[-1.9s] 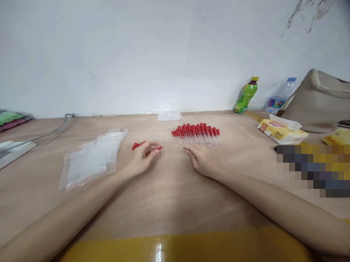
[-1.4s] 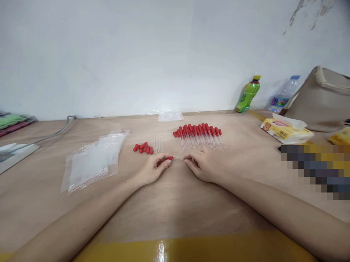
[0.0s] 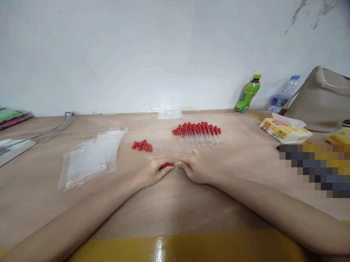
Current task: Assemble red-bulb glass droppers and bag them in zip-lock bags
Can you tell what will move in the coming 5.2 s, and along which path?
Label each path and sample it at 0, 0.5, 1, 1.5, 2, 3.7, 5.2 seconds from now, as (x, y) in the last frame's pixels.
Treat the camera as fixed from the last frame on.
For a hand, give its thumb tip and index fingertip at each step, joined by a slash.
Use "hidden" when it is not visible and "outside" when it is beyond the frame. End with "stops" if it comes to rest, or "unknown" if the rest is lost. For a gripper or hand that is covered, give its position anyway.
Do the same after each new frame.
red rubber bulb: (168, 165) (172, 147) (212, 125) (217, 128) hidden hidden hidden
clear glass dropper tube: (179, 164) (185, 151) (218, 135) hidden hidden hidden hidden
red rubber bulb: hidden hidden hidden hidden hidden (148, 139) (170, 159)
clear glass dropper tube: hidden hidden hidden hidden hidden (188, 154) (181, 160)
left hand: (173, 167)/(175, 165) (168, 160)/(169, 147) (168, 160)/(171, 160) (168, 160)/(170, 159) (135, 142)/(138, 138) (147, 143)/(147, 136) (174, 162)/(175, 161)
right hand: (180, 163)/(181, 170) (186, 151)/(183, 154) (216, 130)/(216, 133) (214, 130)/(214, 132) (167, 143)/(170, 144) (196, 162)/(193, 157) (185, 160)/(181, 163)

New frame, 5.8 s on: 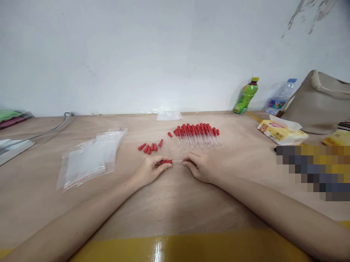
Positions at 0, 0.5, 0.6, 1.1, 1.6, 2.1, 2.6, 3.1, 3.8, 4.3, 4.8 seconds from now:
red rubber bulb: (166, 162) (167, 165) (167, 165) (186, 134) (216, 132) (213, 129) hidden hidden hidden hidden hidden
clear glass dropper tube: (180, 162) (180, 165) (180, 165) (198, 143) (220, 140) (218, 139) hidden hidden hidden hidden hidden
red rubber bulb: (161, 143) (161, 143) (161, 143) (161, 143) (161, 143) (161, 143) (161, 143) (160, 142) (166, 160) (166, 157) (166, 164)
clear glass dropper tube: hidden hidden hidden hidden hidden hidden hidden (176, 154) (180, 159) (178, 161) (177, 164)
left hand: (171, 165)/(172, 163) (172, 168)/(173, 165) (171, 169)/(173, 166) (170, 165)/(170, 153) (170, 165)/(172, 161) (170, 166)/(172, 162) (154, 145)/(150, 147) (163, 142)/(158, 144) (169, 160)/(170, 161) (170, 160)/(170, 158) (170, 166)/(172, 165)
right hand: (186, 162)/(184, 164) (182, 164)/(181, 168) (181, 164)/(180, 168) (196, 142)/(196, 149) (216, 133)/(219, 137) (212, 132)/(214, 135) (171, 142)/(174, 143) (181, 156)/(183, 158) (186, 159)/(187, 161) (183, 164)/(182, 164) (183, 165)/(182, 168)

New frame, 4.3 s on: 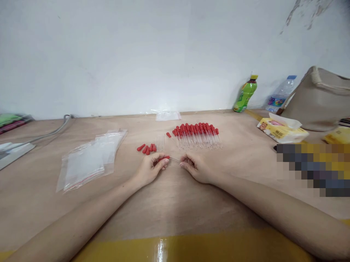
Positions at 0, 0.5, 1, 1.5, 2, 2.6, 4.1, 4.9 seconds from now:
red rubber bulb: (166, 157) (166, 164) (164, 163) (164, 166) (164, 167) (218, 130) hidden hidden
clear glass dropper tube: (177, 161) (177, 164) (177, 163) (177, 165) (177, 167) (221, 140) hidden hidden
left hand: (169, 160)/(170, 159) (169, 167)/(171, 165) (168, 167)/(169, 164) (169, 170)/(171, 166) (169, 172)/(171, 166) (166, 168)/(168, 161) (153, 152)/(153, 149) (142, 149)/(144, 144)
right hand: (183, 165)/(182, 165) (182, 166)/(182, 168) (184, 163)/(183, 165) (180, 165)/(181, 169) (179, 168)/(183, 174) (223, 134)/(222, 135) (173, 138)/(177, 140) (164, 140)/(168, 143)

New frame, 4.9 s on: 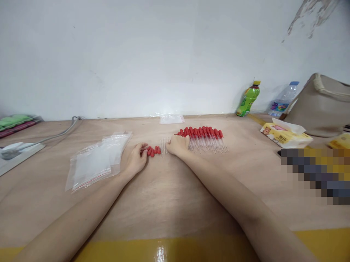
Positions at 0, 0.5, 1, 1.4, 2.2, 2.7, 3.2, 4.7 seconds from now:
red rubber bulb: (146, 148) (150, 148) (166, 165) (170, 161) (171, 166) (170, 165) (169, 165) (167, 168)
clear glass dropper tube: hidden (167, 148) (190, 152) (183, 160) (182, 166) (182, 165) (182, 164) (180, 167)
left hand: (147, 150)/(149, 146) (150, 151)/(152, 147) (169, 166)/(171, 163) (171, 163)/(173, 162) (173, 167)/(175, 168) (173, 167)/(174, 166) (174, 167)/(174, 166) (175, 171)/(176, 168)
right hand: (168, 143)/(172, 145) (167, 143)/(169, 144) (196, 157)/(191, 153) (189, 164)/(187, 163) (188, 167)/(185, 168) (187, 166)/(186, 168) (189, 163)/(187, 166) (183, 167)/(185, 175)

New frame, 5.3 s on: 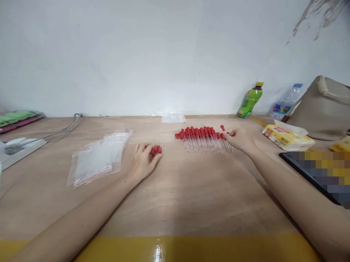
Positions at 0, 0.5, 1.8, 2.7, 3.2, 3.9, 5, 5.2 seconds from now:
red rubber bulb: (223, 128) (218, 134) hidden hidden hidden hidden hidden hidden
red rubber bulb: (151, 151) (151, 151) (169, 164) (171, 160) (172, 167) (172, 164) (184, 143) (217, 124)
clear glass dropper tube: hidden hidden (191, 149) (183, 161) (184, 166) (184, 163) (195, 147) (225, 132)
left hand: (159, 154)/(158, 148) (157, 153)/(158, 149) (167, 168)/(174, 164) (172, 163)/(173, 163) (174, 168)/(176, 169) (174, 167)/(176, 164) (169, 160)/(169, 148) (166, 159)/(166, 148)
right hand: (225, 134)/(229, 140) (216, 138)/(217, 140) (195, 153)/(192, 150) (188, 165)/(186, 165) (187, 165)/(185, 167) (188, 163)/(189, 165) (196, 147)/(196, 150) (222, 130)/(224, 136)

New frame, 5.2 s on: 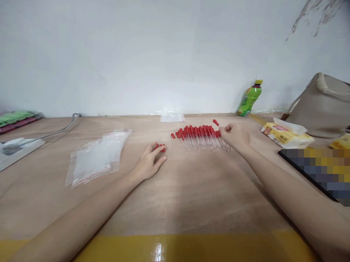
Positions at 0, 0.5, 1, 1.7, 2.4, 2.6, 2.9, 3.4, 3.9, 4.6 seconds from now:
red rubber bulb: (216, 122) (220, 132) hidden hidden hidden hidden hidden hidden hidden hidden
red rubber bulb: (156, 146) (156, 147) (156, 149) (156, 146) (169, 159) (169, 157) (170, 156) (169, 156) (171, 161) (166, 158)
clear glass dropper tube: hidden hidden hidden (178, 154) (190, 155) (192, 156) (188, 154) (181, 158) (183, 161) (180, 158)
left hand: (164, 158)/(165, 147) (165, 157)/(164, 146) (160, 153)/(161, 146) (154, 151)/(156, 144) (172, 160)/(174, 160) (170, 159)/(172, 159) (170, 159)/(172, 157) (170, 159)/(172, 158) (172, 165)/(175, 164) (171, 161)/(171, 155)
right hand: (221, 129)/(222, 134) (219, 133)/(222, 140) (182, 147)/(184, 149) (186, 158)/(189, 161) (192, 156)/(191, 156) (194, 158)/(195, 159) (194, 155)/(194, 157) (190, 160)/(187, 162) (190, 161)/(188, 164) (186, 159)/(185, 161)

